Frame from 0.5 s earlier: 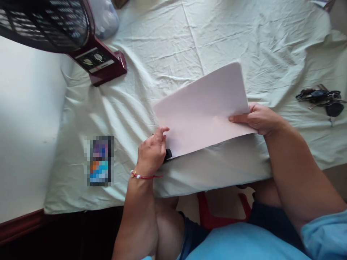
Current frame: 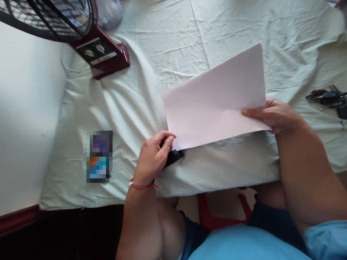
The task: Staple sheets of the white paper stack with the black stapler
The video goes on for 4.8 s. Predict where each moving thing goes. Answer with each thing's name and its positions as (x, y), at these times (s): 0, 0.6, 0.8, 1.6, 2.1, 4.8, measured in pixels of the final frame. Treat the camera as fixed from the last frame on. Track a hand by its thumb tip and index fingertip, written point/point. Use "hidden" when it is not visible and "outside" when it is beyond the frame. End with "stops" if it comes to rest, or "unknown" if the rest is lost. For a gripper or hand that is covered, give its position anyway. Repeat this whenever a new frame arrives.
white paper stack: (216, 104) (218, 94) (215, 97) (217, 93) (218, 88) (221, 128)
left hand: (174, 136)/(176, 140) (165, 124)/(166, 123) (176, 130)/(167, 133) (178, 129)/(168, 128) (170, 124)/(162, 132) (175, 132)/(171, 124)
right hand: (238, 113)/(242, 110) (243, 108)/(247, 101) (239, 110)/(243, 105) (240, 105)/(243, 101) (240, 105)/(244, 99) (241, 111)/(239, 108)

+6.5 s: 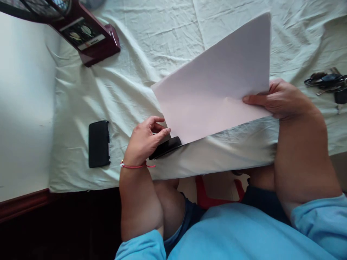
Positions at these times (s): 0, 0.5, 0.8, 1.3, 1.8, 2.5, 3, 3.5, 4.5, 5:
white paper stack: (218, 88) (218, 91) (216, 93) (222, 68) (218, 65) (218, 60) (218, 59) (217, 59) (205, 54) (205, 63)
black stapler: (165, 148) (172, 146) (177, 141) (172, 142) stops
left hand: (171, 128)/(166, 124) (171, 122)/(168, 129) (173, 122)/(171, 127) (163, 105)/(159, 109) (168, 103)/(159, 120) (179, 114)/(167, 120) (160, 100)/(158, 116) (158, 102)/(157, 118) (153, 99)/(156, 107) unknown
right hand: (240, 102)/(242, 98) (241, 102)/(242, 100) (240, 102)/(242, 100) (246, 88)/(251, 80) (245, 84)/(250, 79) (244, 81)/(255, 76) (245, 83)/(255, 76) (245, 85)/(254, 74) (244, 89)/(254, 76) unknown

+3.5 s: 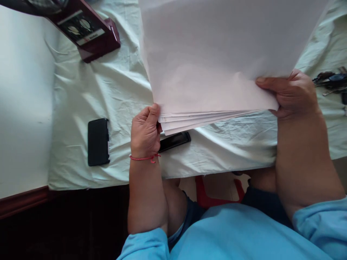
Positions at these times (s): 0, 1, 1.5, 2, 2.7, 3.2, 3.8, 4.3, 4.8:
white paper stack: (221, 56) (209, 50) (209, 60) (208, 68) (210, 80) (216, 65) (221, 80) (228, 84) (234, 84)
left hand: (158, 100)/(158, 116) (154, 97)/(156, 105) unknown

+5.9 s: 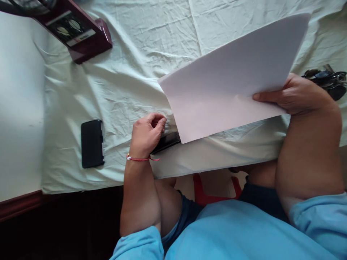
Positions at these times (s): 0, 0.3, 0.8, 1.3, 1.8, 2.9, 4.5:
white paper stack: (232, 87) (229, 86) (225, 85) (224, 86) (226, 59) (215, 62) (210, 65)
left hand: (165, 119)/(166, 122) (166, 119)/(166, 122) (165, 119)/(167, 123) (161, 122)/(168, 121) (160, 104)/(164, 115) (167, 107)/(161, 114) (154, 99)/(155, 112)
right hand: (250, 99)/(253, 92) (247, 100)/(250, 93) (244, 100)/(246, 97) (241, 97)/(245, 94) (243, 82)/(253, 73) (237, 82)/(245, 75) (236, 84)/(243, 77)

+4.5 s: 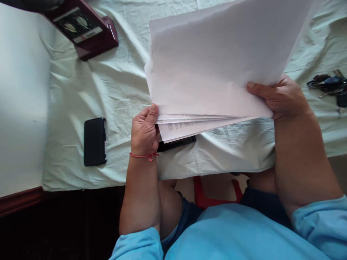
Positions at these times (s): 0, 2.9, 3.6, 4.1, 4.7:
white paper stack: (218, 66) (213, 91) (215, 82) (207, 75) (208, 75)
left hand: (160, 99)/(160, 112) (159, 104)/(156, 106) (163, 103)/(158, 104) (159, 105)/(150, 94) (169, 103)/(159, 100)
right hand: (243, 87)/(250, 80) (241, 98)/(246, 95) (240, 99)/(245, 86) (235, 99)/(250, 77) (233, 98)/(246, 78)

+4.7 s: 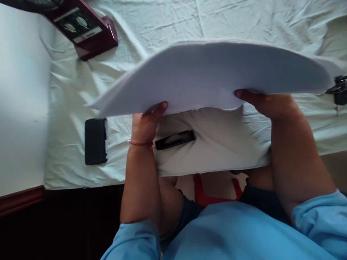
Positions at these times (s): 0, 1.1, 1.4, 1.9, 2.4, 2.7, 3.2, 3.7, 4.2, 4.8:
white paper stack: (206, 74) (206, 64) (207, 67) (212, 52) (210, 50) (213, 49) (228, 68) (242, 74) (244, 81) (242, 83)
left hand: (168, 102)/(158, 99) (170, 98)/(169, 99) (174, 101)/(169, 99) (178, 101)/(174, 112) (184, 115)/(172, 112) (186, 115)/(179, 118) (184, 118)/(177, 112) (183, 121)/(178, 111) (184, 136)/(183, 127) (185, 138)/(175, 136)
right hand: (232, 97)/(244, 77) (249, 82)/(252, 74) (247, 82)/(252, 75) (254, 77)/(254, 68) (254, 78)/(256, 67) (255, 77)/(258, 65) (251, 90)/(258, 79) (260, 92)/(269, 82) (262, 96)/(267, 89) (259, 96)/(265, 88)

